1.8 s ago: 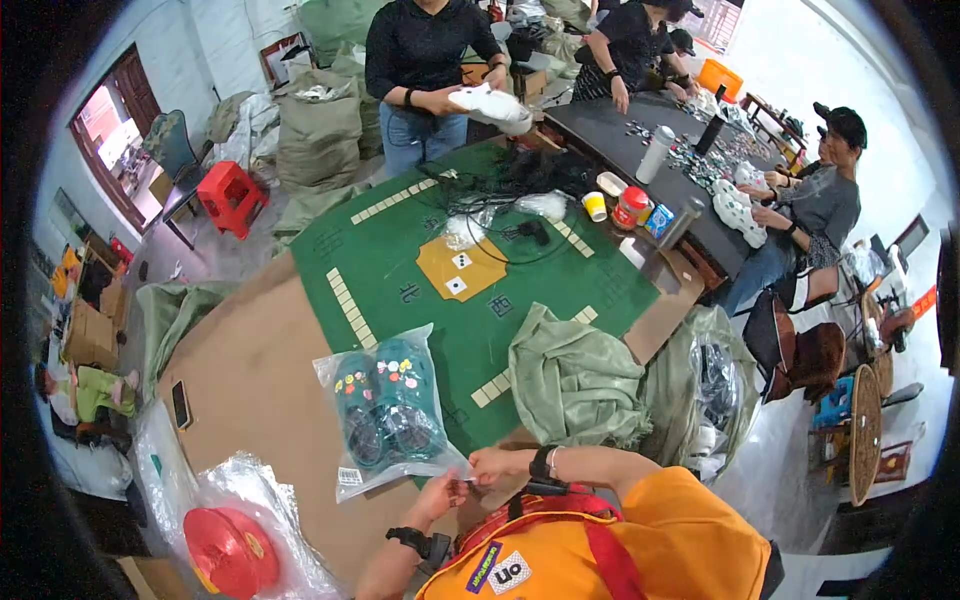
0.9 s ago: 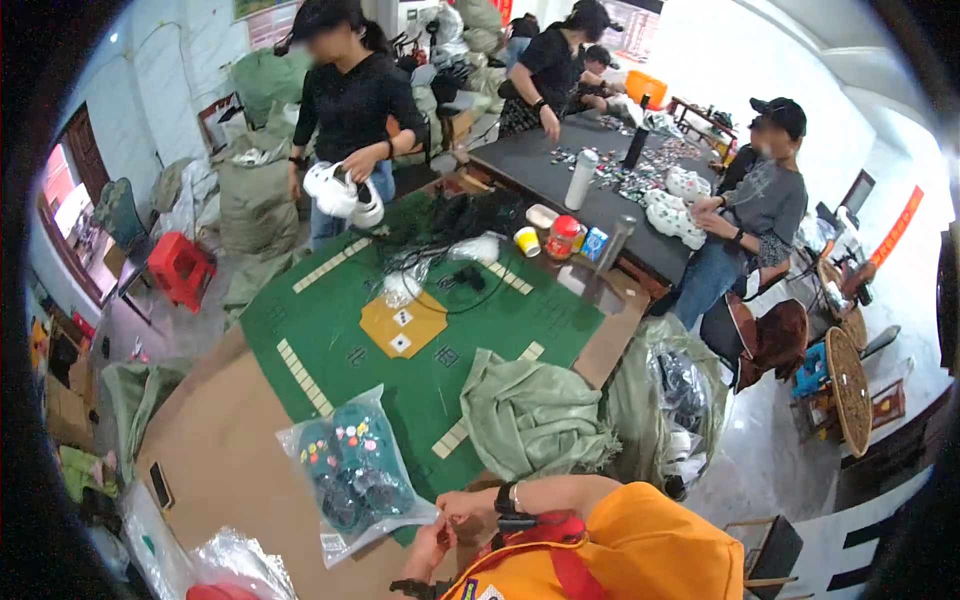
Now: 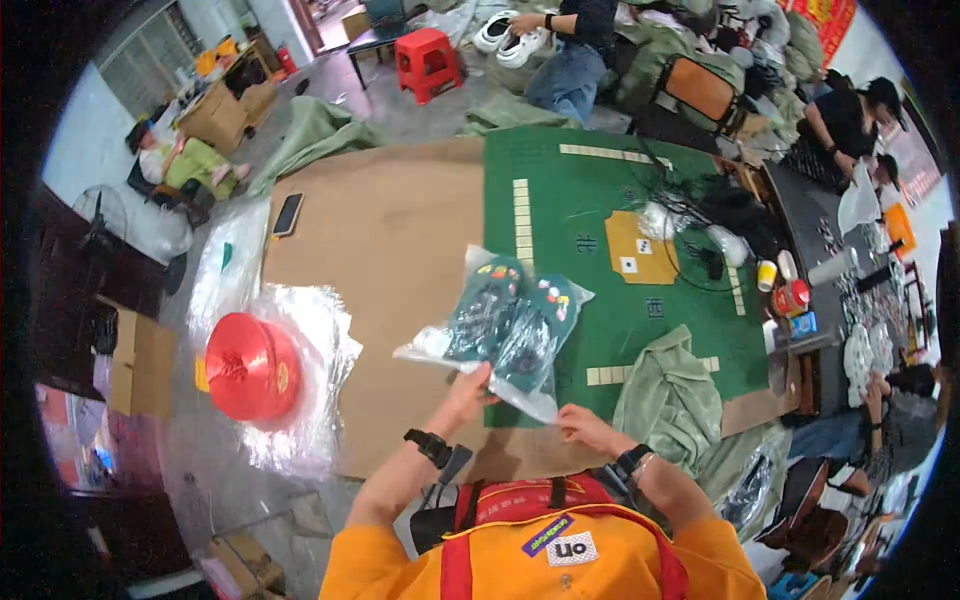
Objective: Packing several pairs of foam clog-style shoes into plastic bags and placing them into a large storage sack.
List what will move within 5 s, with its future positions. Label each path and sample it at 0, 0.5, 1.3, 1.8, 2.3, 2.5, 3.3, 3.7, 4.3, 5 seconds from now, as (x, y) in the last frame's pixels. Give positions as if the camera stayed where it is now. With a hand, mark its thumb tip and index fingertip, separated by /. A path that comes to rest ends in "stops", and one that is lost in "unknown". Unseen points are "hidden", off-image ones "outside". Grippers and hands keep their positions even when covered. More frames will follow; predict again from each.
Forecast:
bagged pair of teal clogs: (507, 327) (458, 253) (451, 204) (451, 204) (451, 204) (451, 204) (451, 204) (451, 204) (451, 204) hidden
white clog with red bow and rainbow charms: hidden hidden hidden hidden (512, 229) (512, 229) (512, 229) (515, 227) (561, 259) (562, 254)
left hand: (484, 363)/(496, 370) (413, 248)/(425, 254) (500, 295)/(504, 292) (519, 342)/(520, 339) (514, 364)/(511, 361) (562, 358)/(560, 355) (564, 343)/(563, 338) (518, 234)/(520, 204) (573, 248)/(576, 215) (670, 421)/(685, 403)
right hand: (557, 425)/(556, 423) (561, 437)/(575, 399) (557, 430)/(567, 395) (598, 402)/(604, 385) (671, 476)/(675, 467) (681, 551)/(681, 548) (677, 476)/(694, 469) (661, 443)/(688, 441) (671, 421)/(681, 415) (615, 520)/(613, 519)

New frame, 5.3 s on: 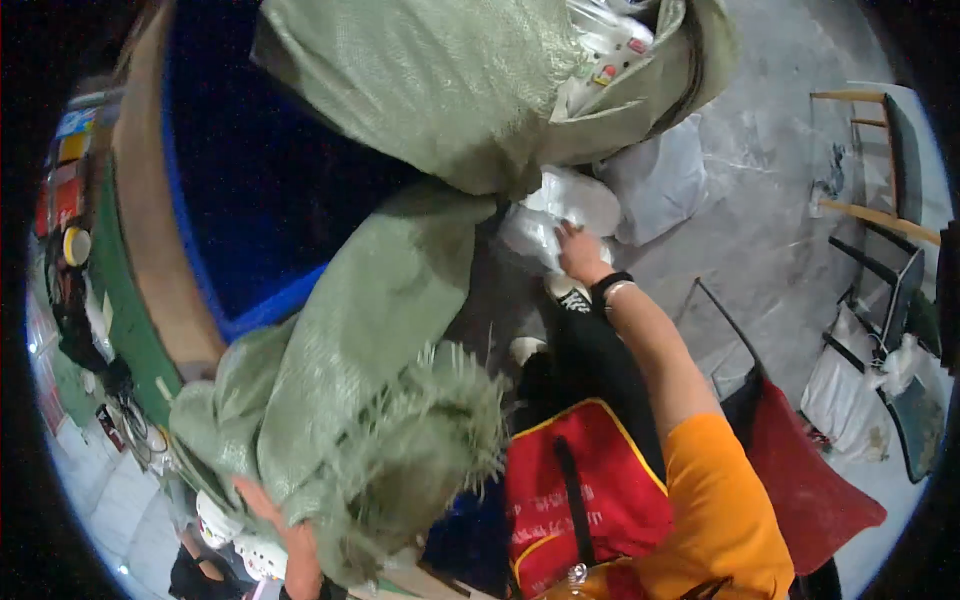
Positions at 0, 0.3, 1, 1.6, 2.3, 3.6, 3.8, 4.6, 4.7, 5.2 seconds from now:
bagged pair of white clogs: (558, 217) (573, 221) (585, 259) hidden hidden (483, 426) (487, 409) (532, 363) (541, 370) outside
bagged pair of black clogs: (660, 183) (660, 183) (660, 183) (660, 183) (660, 183) (660, 183) (651, 166) (707, 208) (710, 265) (813, 505)
left hand: (311, 474)/(255, 437) (312, 424)/(265, 387) unknown
right hand: (565, 254)/(557, 230) (499, 212)/(499, 192) (629, 309)/(635, 302) unknown

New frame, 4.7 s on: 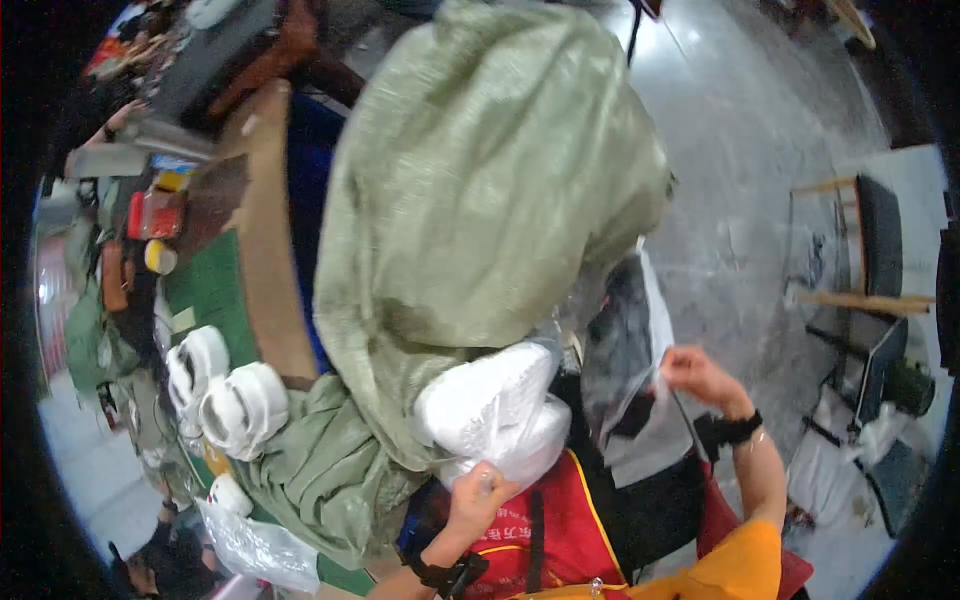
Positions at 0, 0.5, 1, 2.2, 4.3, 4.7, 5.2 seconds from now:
bagged pair of white clogs: (492, 411) (445, 590) outside (739, 475) outside (402, 53) (506, 96)
bagged pair of black clogs: (627, 360) (616, 552) outside outside (397, 75) (404, 133) (349, 120)
large green woven storage sack: (487, 195) (487, 195) (487, 195) (458, 195) (500, 111) (495, 175) (452, 283)
left hand: (517, 482)/(502, 487) outside outside (309, 497)/(310, 491) (267, 383)/(264, 336) (231, 407)/(227, 355) (311, 451)/(319, 412)
right hand: (664, 377)/(666, 379) outside/(685, 598) outside (853, 547)/(852, 550) outside (496, 112)/(496, 67) (581, 325)/(590, 318)

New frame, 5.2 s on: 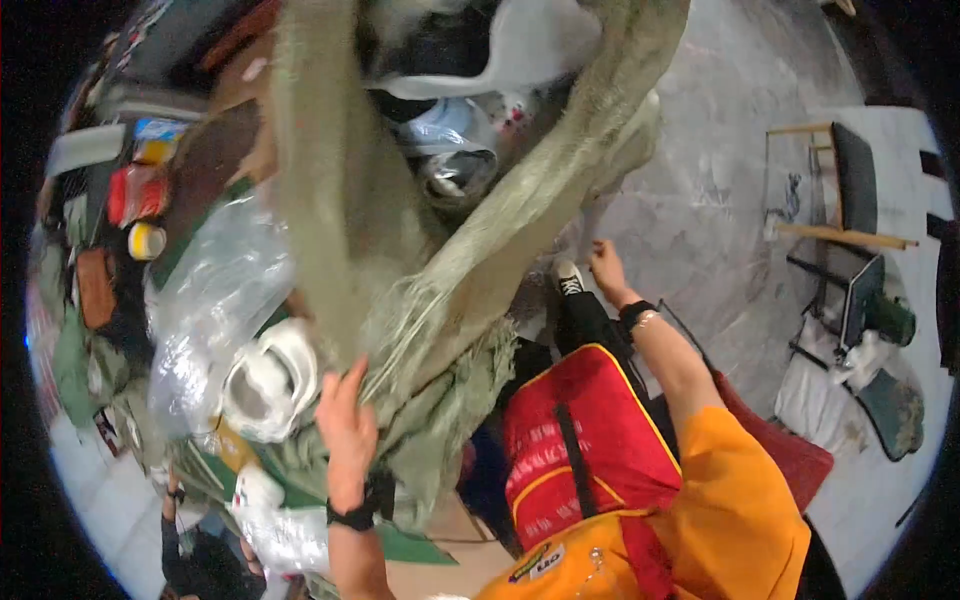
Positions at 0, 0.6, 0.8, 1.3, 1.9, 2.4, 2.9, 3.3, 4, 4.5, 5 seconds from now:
large green woven storage sack: (480, 210) (466, 229) (451, 224) (468, 157) (452, 51) stops
crinkled clear plastic bag: hidden hidden (530, 287) (688, 296) (411, 539) (323, 598) (316, 595) (339, 550) (324, 543) (287, 556) (236, 555)
clear plastic bag with printed label: (285, 537) (285, 537) (285, 537) (285, 537) (285, 537) (285, 537) (285, 537) (285, 537) (331, 535) (389, 549) (386, 571)
left hand: (355, 406)/(361, 360) (335, 424)/(308, 402) (337, 411)/(326, 380) (371, 351)/(367, 331) (387, 516)/(343, 499) outside outside/(329, 588) (365, 553)/(349, 530) (383, 553)/(391, 556) (435, 557)/(437, 558) (378, 564)/(373, 559)
right hand: (587, 250)/(594, 244) (527, 299)/(527, 294) (547, 298)/(548, 291) (667, 258)/(669, 253) (352, 536)/(358, 530) (281, 524)/(271, 525) (243, 579)/(224, 574) (350, 576)/(328, 568) (285, 542)/(271, 522) (191, 551)/(190, 532) (175, 556)/(177, 551)

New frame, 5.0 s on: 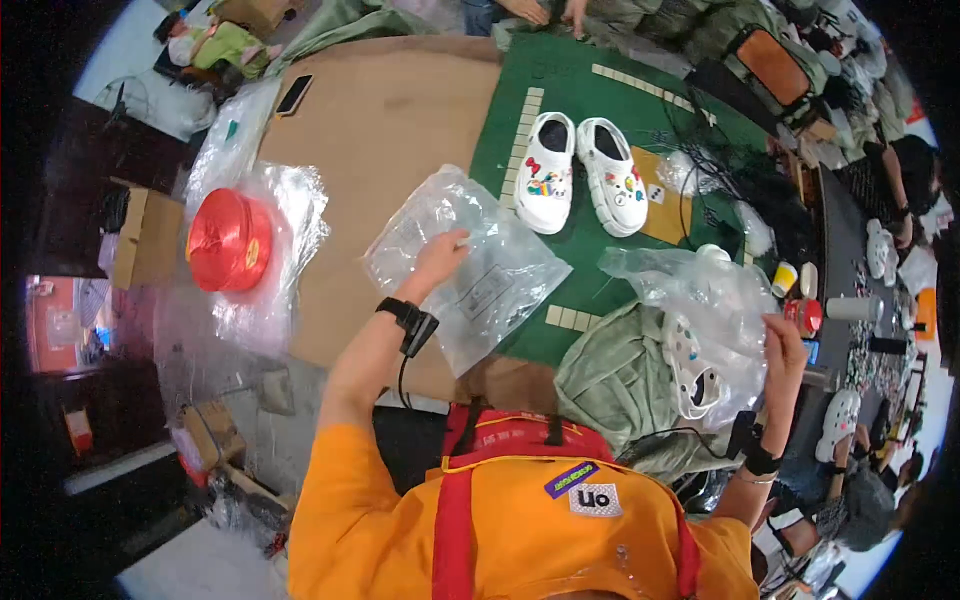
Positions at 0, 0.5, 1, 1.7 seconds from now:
white clog with red bow and rainbow charms: (545, 174) (547, 177) (565, 200) (572, 205)
white clog with colorful cartoon charms: (612, 177) (612, 177) (615, 176) (593, 154)
crinkled clear plastic bag: (702, 312) (649, 341) (658, 337) (670, 321)
clear plastic bag with printed label: (468, 270) (489, 274) stops
left hand: (467, 249)/(466, 236) (562, 167)/(584, 138) (560, 155)/(596, 143) (563, 170)/(569, 165)
right hand: (772, 332)/(768, 319) (683, 421)/(679, 407) (691, 399)/(700, 365) (687, 357)/(728, 325)

